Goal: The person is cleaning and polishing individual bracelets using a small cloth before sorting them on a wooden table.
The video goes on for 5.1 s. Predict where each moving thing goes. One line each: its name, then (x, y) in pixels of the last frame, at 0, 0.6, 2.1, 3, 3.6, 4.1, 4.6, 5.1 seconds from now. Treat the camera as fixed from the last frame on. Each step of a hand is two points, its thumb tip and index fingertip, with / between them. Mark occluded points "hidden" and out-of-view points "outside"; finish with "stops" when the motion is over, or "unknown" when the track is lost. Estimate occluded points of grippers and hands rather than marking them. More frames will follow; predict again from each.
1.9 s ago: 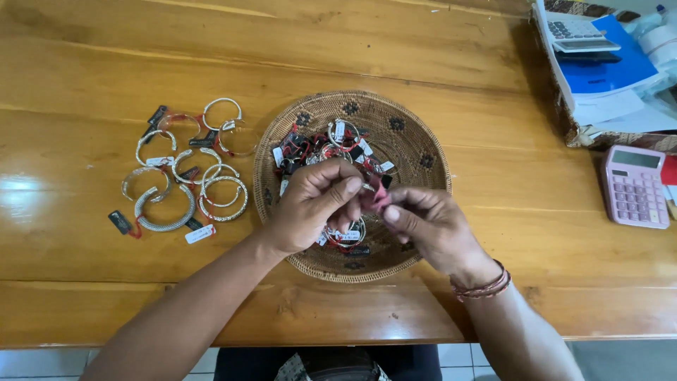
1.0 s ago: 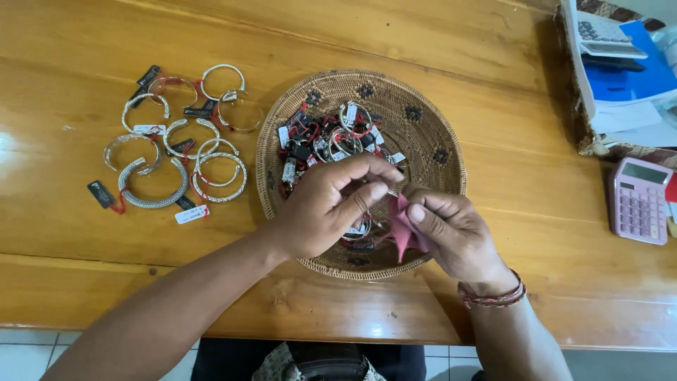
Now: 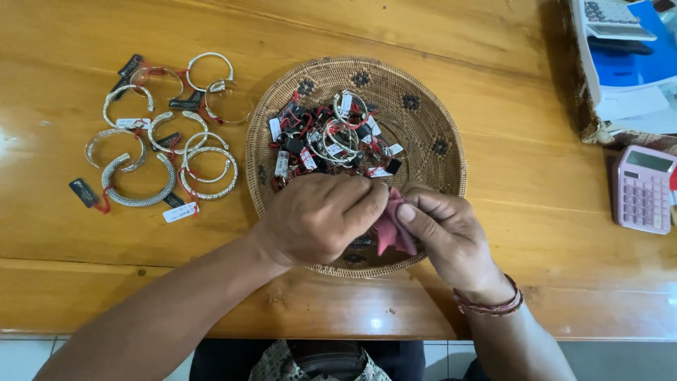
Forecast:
pink polishing cloth: (392, 225) (392, 224) (399, 207) (389, 196) (387, 201) (384, 215) (385, 201) (389, 214)
thin silver bracelet with tag: (385, 204) (386, 188) (393, 190) (381, 181) stops
left hand: (379, 198)/(395, 192) (370, 190)/(385, 180) (373, 190)/(393, 170) (370, 180)/(376, 162) (370, 185)/(371, 179) (374, 195)/(374, 189) (365, 177)/(369, 167) (369, 187)/(395, 176)
right hand: (401, 213)/(403, 248) (404, 212)/(403, 243) (414, 190)/(390, 225) (400, 176)/(397, 212) (392, 190)/(387, 216) (389, 192)/(380, 219) (392, 189)/(387, 218) (399, 194)/(393, 232)

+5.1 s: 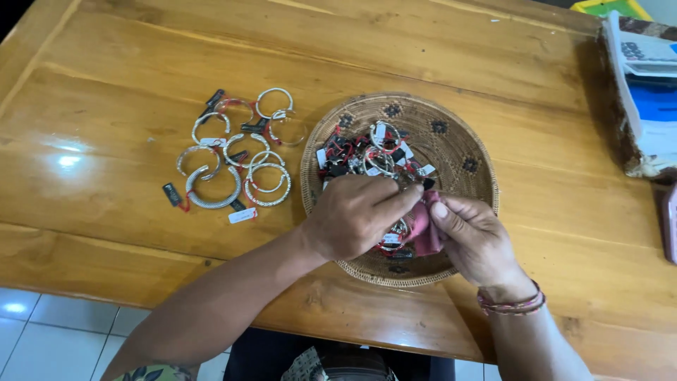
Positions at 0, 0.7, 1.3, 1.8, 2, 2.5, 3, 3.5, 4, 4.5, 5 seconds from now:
pink polishing cloth: (423, 224) (421, 216) (417, 218) (418, 233) (420, 236) (413, 222) (411, 210) (437, 208) (420, 209) (436, 206) (427, 194)
thin silver bracelet with tag: (415, 193) (410, 198) (412, 200) (417, 206) (414, 204) (408, 200) (402, 196) (426, 207) (416, 187) (418, 198) (416, 199)
left hand: (406, 199)/(429, 191) (393, 190)/(410, 189) (408, 190)/(413, 185) (410, 204)/(422, 193) (412, 209)/(424, 203) (406, 206)/(410, 207) (397, 190)/(385, 199) (411, 221)/(413, 226) (409, 200)/(413, 206) (415, 216)/(425, 220) (403, 210)/(416, 216)
right hand: (432, 207)/(426, 241) (424, 202)/(416, 235) (419, 205)/(418, 236) (426, 211)/(414, 246) (431, 215)/(420, 249) (420, 206)/(418, 221) (415, 209)/(420, 233) (443, 182)/(443, 226) (422, 204)/(408, 207) (438, 197)/(431, 205) (430, 201)/(423, 214)

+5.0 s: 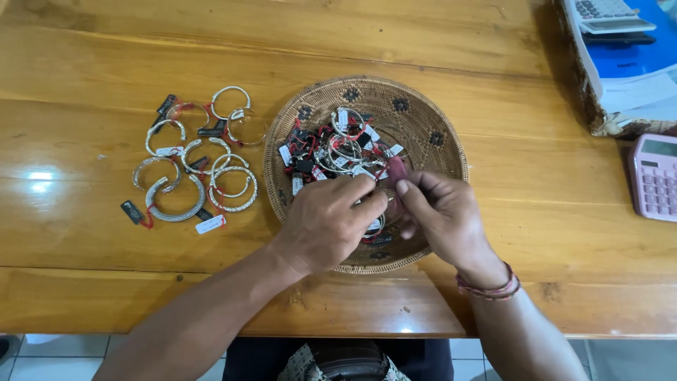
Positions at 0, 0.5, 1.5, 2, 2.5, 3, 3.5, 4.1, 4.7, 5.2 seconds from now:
pink polishing cloth: (397, 178) (401, 176) (388, 188) (390, 196) (390, 204) (390, 199) (381, 193) (382, 191) (385, 197) (389, 197)
thin silver bracelet with tag: (385, 185) (379, 171) (379, 189) (381, 186) (386, 186) (378, 176) (370, 187) (371, 184) (373, 187) (383, 184)
left hand: (372, 198)/(386, 203) (365, 180)/(368, 190) (374, 192)/(378, 204) (374, 194)/(377, 204) (376, 194)/(382, 204) (364, 182)/(368, 177) (363, 189)/(373, 190) (364, 194)/(361, 211) (362, 190)/(359, 210) (373, 193)/(364, 214)
right hand: (399, 185)/(394, 199) (399, 183)/(408, 151) (389, 186)/(386, 180) (381, 194)/(382, 204) (371, 200)/(383, 219) (392, 177)/(388, 203) (386, 198)/(390, 194) (388, 187)/(385, 195) (386, 189)/(377, 195) (393, 193)/(380, 201)

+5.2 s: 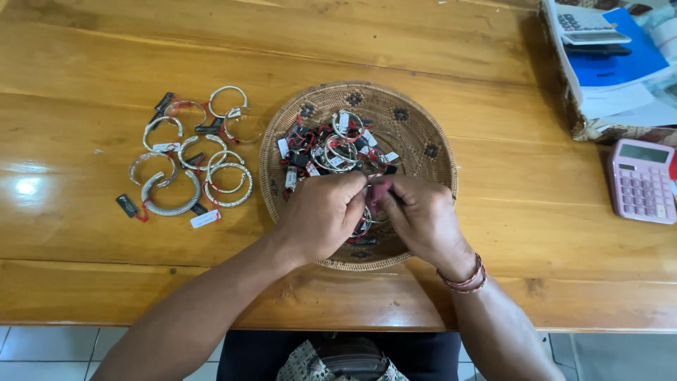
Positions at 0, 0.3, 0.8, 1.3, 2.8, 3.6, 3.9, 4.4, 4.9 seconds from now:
pink polishing cloth: (379, 193) (376, 195) (378, 194) (379, 191) (378, 193) (379, 197) (386, 197) (387, 195) (393, 194)
left hand: (364, 188)/(354, 209) (359, 185)/(353, 206) (359, 186)/(354, 209) (356, 184)/(362, 199) (356, 181)/(364, 192) (359, 189)/(372, 157) (364, 197)/(376, 159) (359, 194)/(373, 164) (363, 191)/(361, 201)
right hand: (383, 189)/(370, 197) (380, 192)/(365, 183) (379, 188)/(369, 192) (378, 186)/(374, 187) (378, 188)/(368, 181) (376, 190)/(361, 180) (380, 194)/(371, 193) (383, 191)/(380, 202) (385, 187)/(390, 199)

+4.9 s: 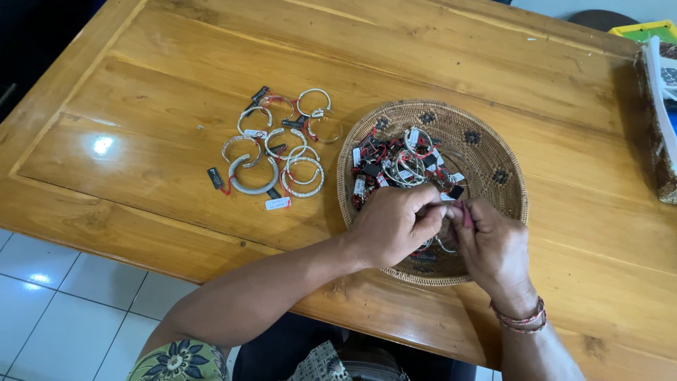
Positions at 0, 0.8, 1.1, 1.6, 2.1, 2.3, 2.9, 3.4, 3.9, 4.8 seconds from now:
pink polishing cloth: (463, 217) (468, 231) (481, 258) (492, 203) (464, 207) (467, 229) (487, 219) (503, 210) (503, 190) (516, 188)
thin silver bracelet with tag: (446, 207) (448, 220) (449, 221) (468, 196) (449, 209) (457, 216) (445, 222) (295, 146) (275, 157) (274, 153)
left hand: (442, 207)/(436, 217) (441, 207)/(435, 213) (433, 214)/(442, 216) (451, 218)/(458, 217) (471, 258)/(466, 244) (467, 264)/(462, 253) (448, 272)/(450, 259) (291, 133)/(294, 133) (274, 171)/(275, 169) (418, 142)/(417, 140)
right hand: (456, 209)/(458, 221) (459, 219)/(450, 232) (463, 231)/(455, 257) (483, 200)/(481, 186) (458, 209)/(451, 201) (453, 222)/(449, 212) (451, 222)/(453, 226) (510, 187)/(505, 176) (504, 193)/(508, 163) (494, 184)/(509, 179)

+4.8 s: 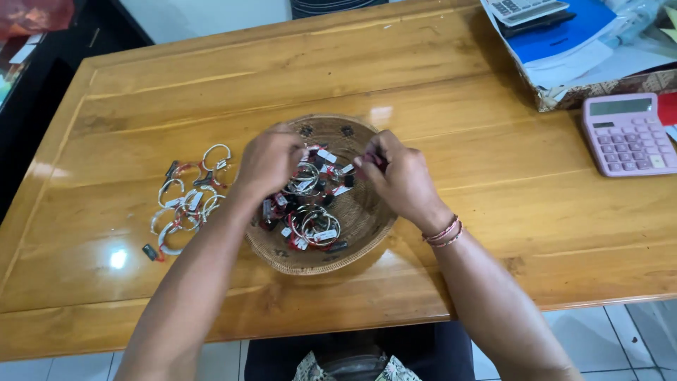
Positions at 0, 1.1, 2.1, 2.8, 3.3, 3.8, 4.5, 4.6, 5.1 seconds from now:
pink polishing cloth: (374, 161) (350, 187) (348, 185) (348, 181) (324, 173) (328, 192) (327, 194) (334, 185) (336, 192)
silver cuff bracelet with tag: hidden (328, 187) (309, 169) (329, 167) (314, 165) (310, 172) (322, 180) (323, 190) (324, 181)
left hand: (302, 155)/(304, 153) (320, 196)/(324, 194) (308, 182)/(315, 178) (323, 191)/(334, 190) (322, 188)/(330, 190) (312, 194)/(310, 203) (310, 198)/(320, 208) stops
right hand: (357, 165)/(365, 157) (336, 182)/(329, 174) (352, 183)/(340, 152) (331, 179)/(341, 167) (323, 160)/(330, 178) (323, 183)/(326, 189) (326, 174)/(318, 166) (336, 157)/(325, 167) (318, 182)/(317, 171)

